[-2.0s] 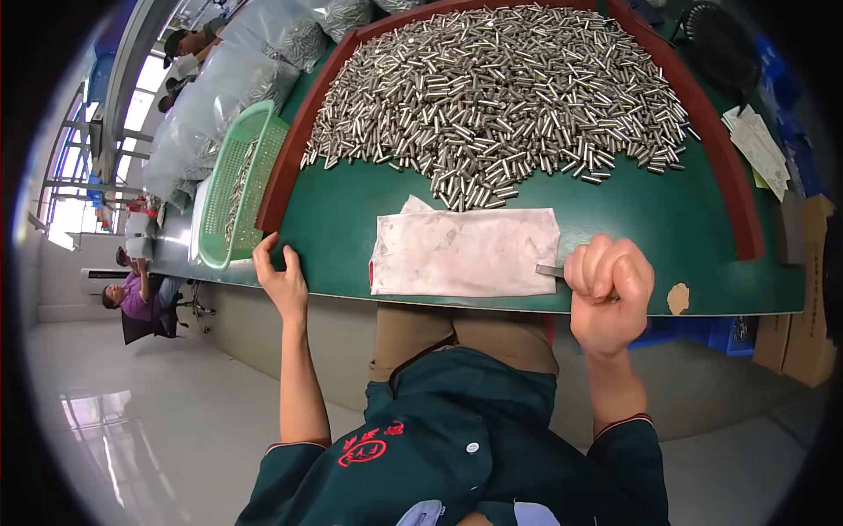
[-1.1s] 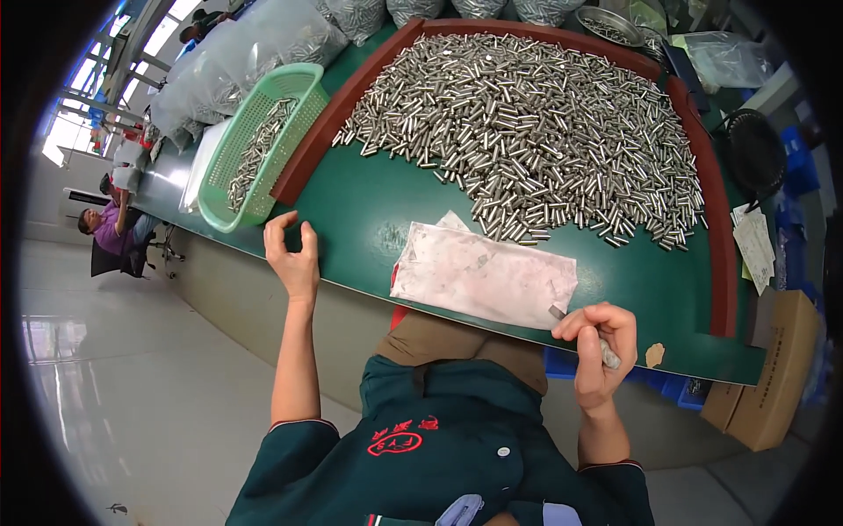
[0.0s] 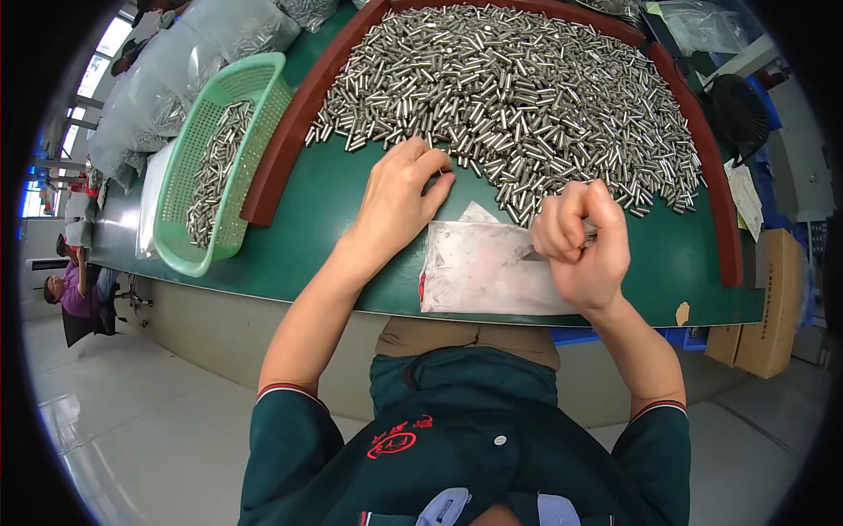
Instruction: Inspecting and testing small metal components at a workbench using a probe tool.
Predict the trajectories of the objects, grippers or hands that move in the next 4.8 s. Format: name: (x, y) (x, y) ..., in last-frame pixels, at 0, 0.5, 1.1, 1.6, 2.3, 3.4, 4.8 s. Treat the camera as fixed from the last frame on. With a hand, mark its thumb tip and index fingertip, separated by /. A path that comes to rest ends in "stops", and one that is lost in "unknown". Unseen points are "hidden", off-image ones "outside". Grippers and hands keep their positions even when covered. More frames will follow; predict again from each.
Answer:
flat metal probe tool with wrapped handle: (540, 254) (527, 253) (530, 250) (530, 251) (529, 252) (533, 242) (519, 242)
small steel pin: hidden hidden (454, 179) (439, 164) hidden hidden hidden
left hand: (442, 178)/(439, 171) (439, 176)/(438, 170) (449, 178)/(452, 179) (418, 144)/(439, 161) (437, 156)/(431, 155) (483, 251)/(476, 245) (480, 252)/(470, 251)
right hand: (592, 183)/(576, 240) (569, 201)/(564, 251) (582, 200)/(573, 250) unknown

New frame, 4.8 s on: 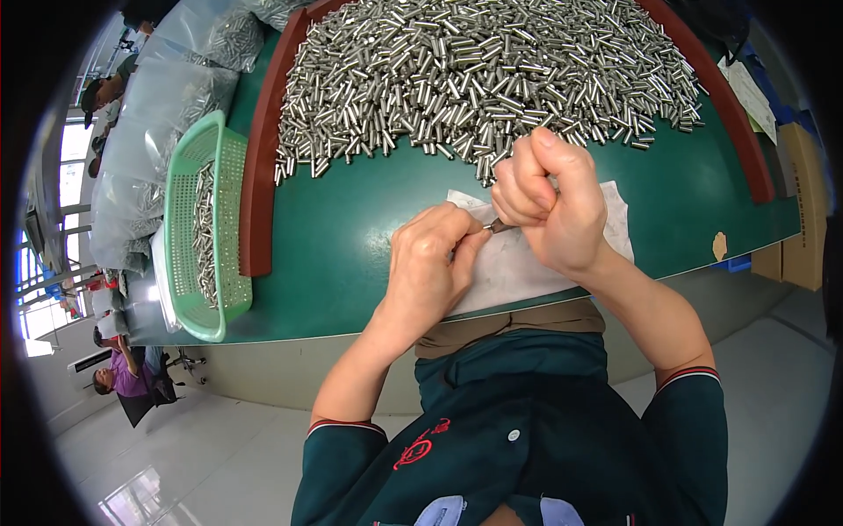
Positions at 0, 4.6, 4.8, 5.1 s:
right hand: (539, 127)/(549, 201) (573, 130)/(580, 197) (559, 134)/(566, 200) (551, 131)/(559, 201)

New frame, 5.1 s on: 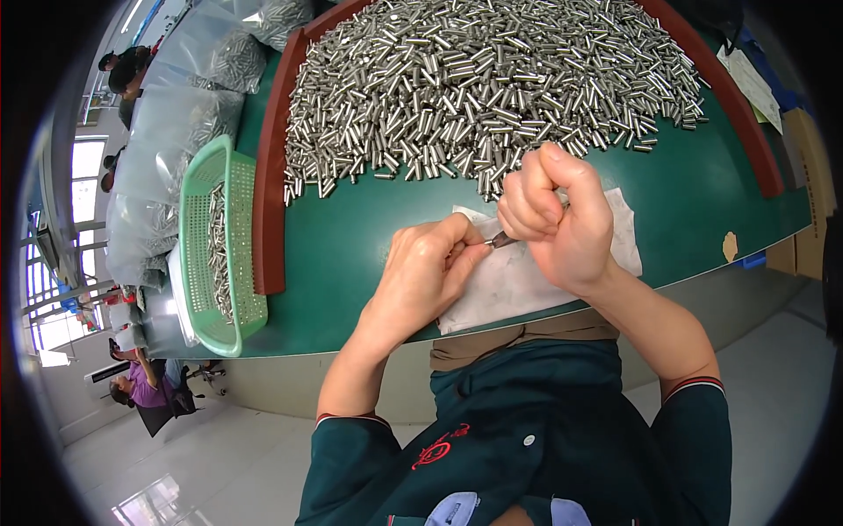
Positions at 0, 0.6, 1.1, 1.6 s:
flat metal probe tool with wrapped handle: (504, 239) (516, 231) (525, 225) (523, 232)
small steel pin: (485, 243) (487, 244) (485, 240) (412, 211)
left hand: (478, 249)/(466, 247) (478, 249)/(465, 250) (477, 245)/(464, 245) (397, 209)/(408, 206)
right hand: (545, 143)/(557, 214) (517, 176)/(533, 238) (583, 139)/(586, 207) (602, 137)/(602, 207)

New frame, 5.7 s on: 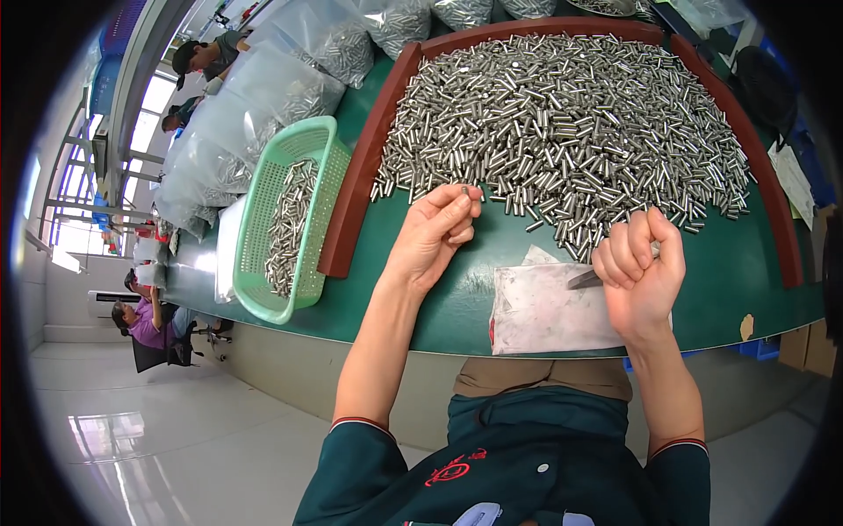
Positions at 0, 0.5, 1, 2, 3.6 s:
flat metal probe tool with wrapped handle: (586, 280) hidden hidden (576, 283) (567, 282)
small steel pin: (468, 192) (478, 197) (484, 209) (545, 282) hidden
left hand: (461, 199)/(470, 195) (480, 209)/(479, 206) (490, 222)/(487, 220) (532, 286)/(524, 284) (463, 197)/(465, 188)

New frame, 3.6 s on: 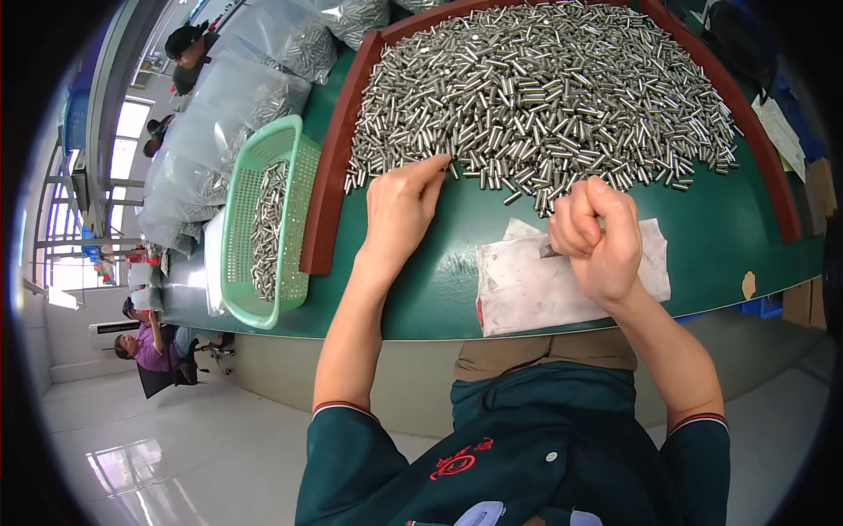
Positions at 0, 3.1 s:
left hand: (436, 176)/(437, 167) (465, 193)/(456, 186)

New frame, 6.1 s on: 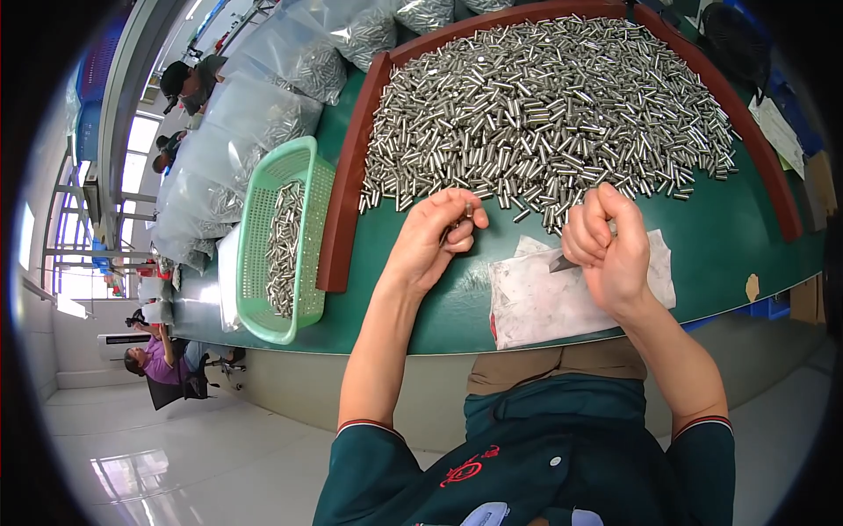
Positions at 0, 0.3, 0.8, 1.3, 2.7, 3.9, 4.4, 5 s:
small steel pin: hidden hidden hidden (467, 195) (534, 267) (535, 269) (491, 231) hidden
left hand: (455, 195)/(469, 206) (482, 201)/(473, 198) (436, 188)/(441, 203) (459, 198)/(472, 200) (525, 272)/(517, 267) (527, 275)/(514, 274) (486, 226)/(493, 236) (475, 207)/(467, 200)

